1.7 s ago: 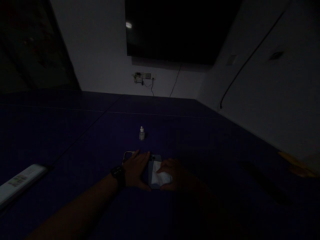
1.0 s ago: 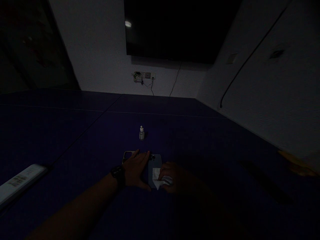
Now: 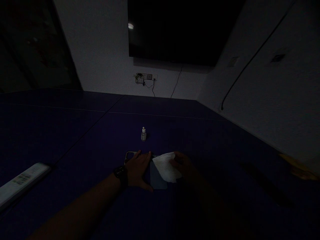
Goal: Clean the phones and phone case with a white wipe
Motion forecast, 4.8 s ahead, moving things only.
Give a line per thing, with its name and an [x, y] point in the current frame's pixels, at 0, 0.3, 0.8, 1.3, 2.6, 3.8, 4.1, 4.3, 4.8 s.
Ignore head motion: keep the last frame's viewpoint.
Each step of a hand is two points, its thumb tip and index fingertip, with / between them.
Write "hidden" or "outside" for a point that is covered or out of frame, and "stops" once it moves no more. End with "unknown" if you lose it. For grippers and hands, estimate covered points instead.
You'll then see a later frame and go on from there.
white wipe: [166, 167] [165, 152] [156, 141] [159, 143] [167, 145] stops
blue smartphone: [158, 175] [158, 175] [158, 175] [158, 175] [156, 160] [158, 166] [160, 160] [156, 159] [156, 161]
phone case with pale interior: [130, 160] [130, 160] [130, 160] [130, 160] [147, 172] [156, 167] [159, 160] [156, 158] [156, 160]
left hand: [153, 193]/[153, 153] [154, 194]/[154, 153] [154, 195]/[154, 153] [154, 193]/[154, 152] [146, 156]/[151, 154] [150, 162]/[150, 161] [149, 163]/[153, 163] [145, 161]/[149, 162] [146, 161]/[151, 157]
right hand: [168, 160]/[168, 160] [170, 148]/[168, 146] [155, 137]/[154, 136] [162, 138]/[165, 136] [157, 166]/[151, 161] [167, 152]/[160, 151] [163, 158]/[157, 155] [150, 170]/[146, 166] [153, 174]/[149, 172]

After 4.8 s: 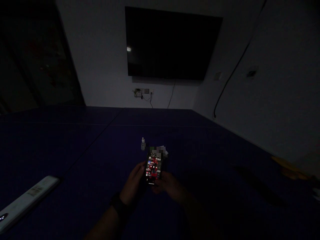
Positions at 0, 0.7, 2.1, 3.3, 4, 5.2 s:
blue smartphone: [154, 166] [143, 175] [141, 172] [146, 178] [147, 168] [151, 178]
phone case with pale interior: [154, 167] [143, 176] [141, 173] [146, 179] [147, 168] hidden
left hand: [145, 167]/[150, 164] [133, 161]/[142, 160] [134, 156]/[144, 162] [141, 161]/[153, 166] [141, 160]/[144, 157] [150, 174]/[148, 180]
right hand: [153, 179]/[149, 179] [152, 190]/[148, 165] [156, 167]/[150, 170] [150, 168]/[150, 157] [154, 160]/[150, 158] [153, 174]/[146, 172]

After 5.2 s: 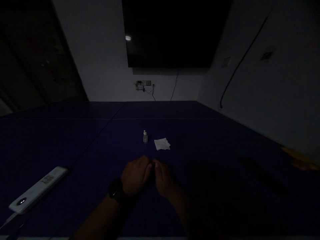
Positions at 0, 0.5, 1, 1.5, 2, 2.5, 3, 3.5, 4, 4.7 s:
blue smartphone: [153, 169] [151, 170] [151, 171] [151, 171] [153, 173] [153, 174] [156, 179] [160, 177] [164, 172] [164, 175]
left hand: [152, 165]/[150, 171] [149, 166]/[148, 172] [150, 167]/[148, 173] [149, 167]/[147, 172] [152, 169]/[149, 174] [152, 169]/[149, 174] [155, 165]/[152, 172] [159, 164]/[156, 173] [163, 166]/[161, 170] [165, 163]/[162, 173]
right hand: [154, 165]/[148, 163] [153, 168]/[146, 166] [153, 169]/[146, 169] [154, 169]/[148, 168] [156, 168]/[151, 171] [156, 167]/[153, 172] [149, 183]/[157, 167] [157, 172]/[161, 168] [160, 171]/[163, 171] [153, 175]/[162, 174]

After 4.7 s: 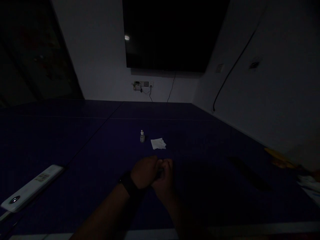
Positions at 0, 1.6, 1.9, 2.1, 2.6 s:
blue smartphone: [160, 172] [157, 167] [156, 167] stops
left hand: [161, 161]/[158, 170] [143, 155]/[136, 153] [141, 158]/[135, 157] [142, 159]/[135, 158] [141, 160]/[135, 158]
right hand: [149, 172]/[158, 171] [158, 150]/[155, 151] [154, 150]/[153, 154] [154, 154]/[154, 155] [155, 156]/[154, 155]

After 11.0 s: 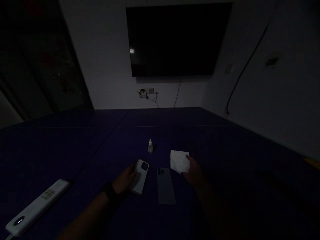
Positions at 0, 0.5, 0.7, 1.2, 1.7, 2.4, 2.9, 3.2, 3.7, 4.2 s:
white wipe: [179, 161] [176, 158] [168, 154] [146, 167] [145, 169] [145, 167] [143, 170] [144, 168] [145, 167] [143, 170]
phone case with pale interior: [139, 177] [141, 179] [141, 180] [142, 181] [141, 182] stops
left hand: [140, 169]/[143, 167] [142, 196]/[138, 165] [131, 207]/[139, 162] [136, 204]/[139, 159] [137, 204]/[140, 158] [136, 205]/[140, 159] stops
right hand: [185, 162]/[185, 156] [178, 157]/[176, 159] [169, 152]/[167, 157] [146, 175]/[138, 169] [144, 176]/[134, 172] [143, 174]/[134, 169] [142, 178]/[131, 173] [142, 176]/[132, 172] [143, 174]/[133, 170] [143, 178]/[132, 174]

